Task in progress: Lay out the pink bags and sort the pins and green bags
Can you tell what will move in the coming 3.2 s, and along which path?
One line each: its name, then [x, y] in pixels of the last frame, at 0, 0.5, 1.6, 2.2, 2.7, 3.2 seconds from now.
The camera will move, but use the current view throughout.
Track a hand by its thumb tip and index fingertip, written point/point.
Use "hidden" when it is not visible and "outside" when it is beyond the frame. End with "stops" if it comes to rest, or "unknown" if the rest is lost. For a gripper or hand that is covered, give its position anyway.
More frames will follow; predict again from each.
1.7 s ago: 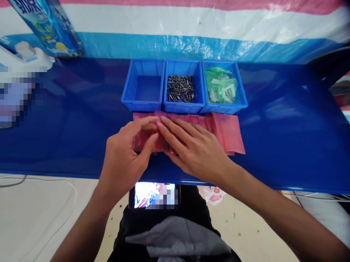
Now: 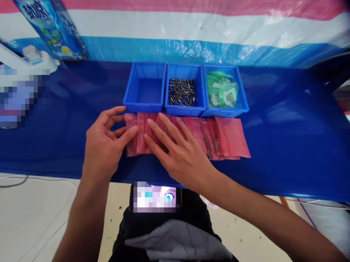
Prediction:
row of pink plastic bags: [189, 135] [184, 136] [181, 135] [184, 136] [184, 135] [187, 135]
left hand: [144, 125]/[125, 108] [163, 157]/[167, 135] [205, 155]/[209, 133] [167, 154]/[176, 142] [148, 151]/[158, 137] [180, 99]/[181, 84]
right hand: [161, 150]/[145, 135] [219, 165]/[215, 139] [212, 154]/[210, 133] [205, 156]/[203, 137] [183, 156]/[180, 137] [178, 100]/[185, 91]

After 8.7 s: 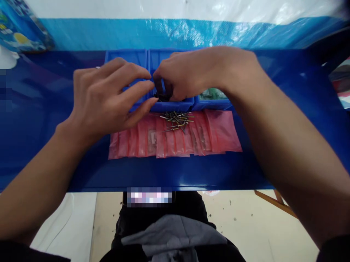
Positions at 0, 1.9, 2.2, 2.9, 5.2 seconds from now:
left hand: [152, 104]/[152, 89] [150, 110]/[157, 98] stops

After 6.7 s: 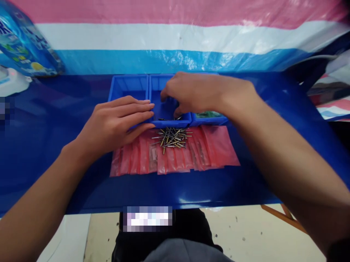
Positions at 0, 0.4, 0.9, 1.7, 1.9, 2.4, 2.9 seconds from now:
right hand: [177, 108]/[166, 105] [166, 118]/[170, 125] [170, 127]/[164, 119] unknown

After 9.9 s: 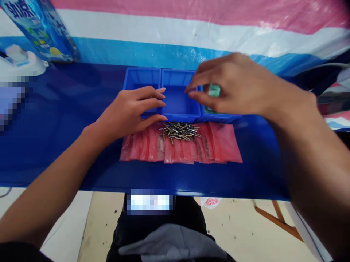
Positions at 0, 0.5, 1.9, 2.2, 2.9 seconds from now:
large bunch of green bags: [212, 93] [212, 93] hidden [185, 96] [155, 142]
left hand: [166, 121]/[165, 110] [164, 119]/[168, 114] [169, 117]/[175, 90] [166, 106]/[164, 93] [131, 153]/[148, 141]
right hand: [189, 100]/[186, 99] [201, 118]/[196, 117] unknown

